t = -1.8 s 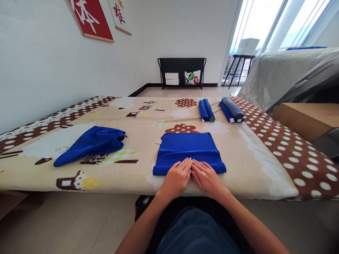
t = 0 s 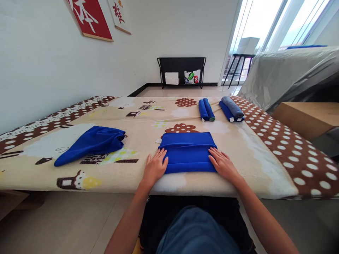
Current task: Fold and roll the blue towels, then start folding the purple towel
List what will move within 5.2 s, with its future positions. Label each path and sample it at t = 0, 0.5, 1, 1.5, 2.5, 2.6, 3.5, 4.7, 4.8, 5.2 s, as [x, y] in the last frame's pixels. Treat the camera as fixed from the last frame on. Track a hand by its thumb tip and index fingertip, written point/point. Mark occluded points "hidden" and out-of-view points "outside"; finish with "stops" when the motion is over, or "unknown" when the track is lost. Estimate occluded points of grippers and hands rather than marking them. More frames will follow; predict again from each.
left hand: [167, 158]/[168, 151] [160, 175]/[168, 166] [158, 171]/[164, 169] [186, 168]/[189, 159] [175, 159]/[177, 155] [184, 161]/[187, 155] [169, 157]/[171, 151] [171, 151]/[172, 145] [166, 151]/[168, 146] [163, 171]/[170, 162]
right hand: [209, 157]/[207, 150] [223, 173]/[214, 164] [220, 168]/[215, 167] [196, 169]/[191, 159] [206, 157]/[203, 152] [196, 159]/[192, 153] [205, 153]/[203, 147] [205, 149]/[203, 143] [211, 149]/[209, 144] [219, 165]/[213, 159]

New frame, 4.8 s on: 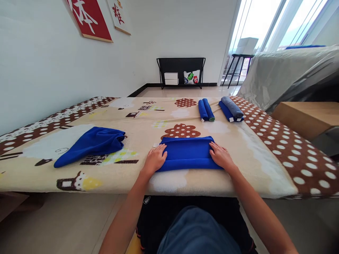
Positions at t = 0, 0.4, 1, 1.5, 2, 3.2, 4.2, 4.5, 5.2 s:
left hand: [166, 151]/[168, 146] [163, 171]/[170, 163] [162, 166]/[167, 166] [182, 169]/[183, 157] [188, 163]/[190, 156] [172, 154]/[173, 149] [181, 151]/[183, 144] [177, 149]/[177, 143] [166, 142]/[165, 142]
right hand: [211, 150]/[209, 144] [219, 165]/[213, 159] [215, 162]/[213, 164] [198, 169]/[195, 156] [196, 162]/[192, 156] [206, 152]/[207, 147] [193, 151]/[192, 143] [199, 149]/[200, 143] [210, 142]/[208, 140]

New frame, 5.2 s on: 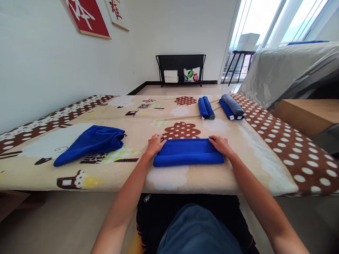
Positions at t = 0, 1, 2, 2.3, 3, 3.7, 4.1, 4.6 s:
left hand: [166, 141]/[165, 140] [163, 136]/[164, 133] [160, 168]/[168, 160] [160, 164]/[168, 157] [184, 168]/[190, 154] [165, 163]/[170, 158] [179, 160]/[184, 154] [169, 163]/[171, 151]
right hand: [209, 140]/[208, 138] [212, 133]/[210, 133] [218, 162]/[212, 155] [217, 160]/[211, 155] [198, 168]/[192, 154] [213, 158]/[209, 156] [197, 162]/[192, 151] [213, 163]/[208, 151]

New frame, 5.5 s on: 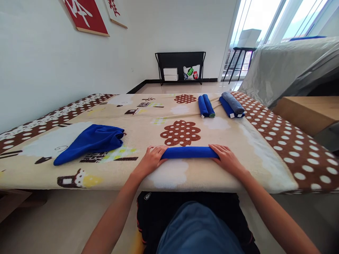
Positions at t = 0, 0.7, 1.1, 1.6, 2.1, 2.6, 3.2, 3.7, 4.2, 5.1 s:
blue towel: [189, 152] [190, 152] [195, 139] [198, 131] [203, 130] [198, 127] [213, 105] [206, 89] [206, 101] [206, 102]
stack of rolled blue and gray towels: [232, 105] [232, 105] [232, 105] [232, 105] [232, 105] [232, 105] [232, 105] [232, 105] [232, 105] [225, 94]
left hand: [168, 158]/[170, 149] [159, 156]/[165, 149] [167, 158]/[169, 148] [194, 167]/[192, 161] [195, 171]/[194, 163] [192, 161]/[192, 150] [182, 137]/[183, 135] [178, 137]/[180, 137] stops
right hand: [211, 157]/[208, 145] [216, 154]/[212, 148] [221, 133]/[216, 125] [194, 115]/[188, 105] [195, 97]/[196, 97] [189, 99]/[183, 92] [206, 72]/[206, 70] [205, 88]/[202, 87] [209, 110]/[206, 108] [231, 112]/[239, 105]

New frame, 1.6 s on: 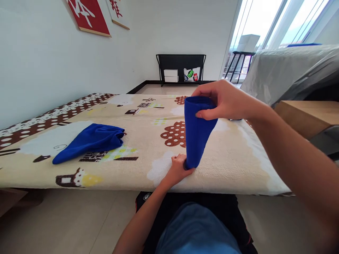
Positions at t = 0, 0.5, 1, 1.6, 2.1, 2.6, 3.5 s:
blue towel: [198, 132] [203, 132] [198, 128] [212, 107] [206, 92] [205, 103] [206, 104]
stack of rolled blue and gray towels: [231, 107] [231, 107] [231, 107] [231, 107] [231, 107] [231, 107] [224, 97]
left hand: [194, 168]/[192, 162] [194, 172]/[194, 163] [192, 162]/[192, 151] [182, 138]/[183, 136] [178, 138]/[180, 138] stops
right hand: [196, 117]/[190, 107] [197, 100]/[198, 99] [190, 101]/[185, 94] [207, 75]/[207, 73] [205, 90]/[202, 89] [209, 112]/[205, 110] [230, 114]/[238, 108]

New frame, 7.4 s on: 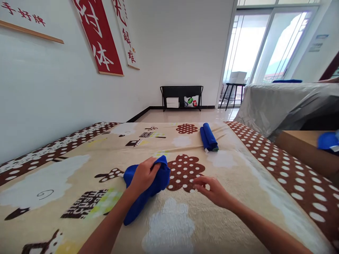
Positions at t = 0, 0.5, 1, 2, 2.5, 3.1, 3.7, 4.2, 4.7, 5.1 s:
blue towel: [147, 187] [171, 199] [176, 197] [201, 226] [189, 197] [196, 145] [193, 188] [194, 199] [193, 204] [193, 204]
left hand: [161, 162]/[162, 167] [191, 180]/[184, 179] [177, 169]/[173, 175] [147, 200]/[152, 184] unknown
right hand: [197, 185]/[194, 182] [193, 184]/[188, 177] [212, 175]/[200, 169] [262, 204]/[267, 196] [308, 184]/[287, 168] [284, 126]/[290, 124] [289, 214]/[283, 211] [309, 237]/[302, 235] [218, 211]/[210, 195] [237, 206]/[233, 193]

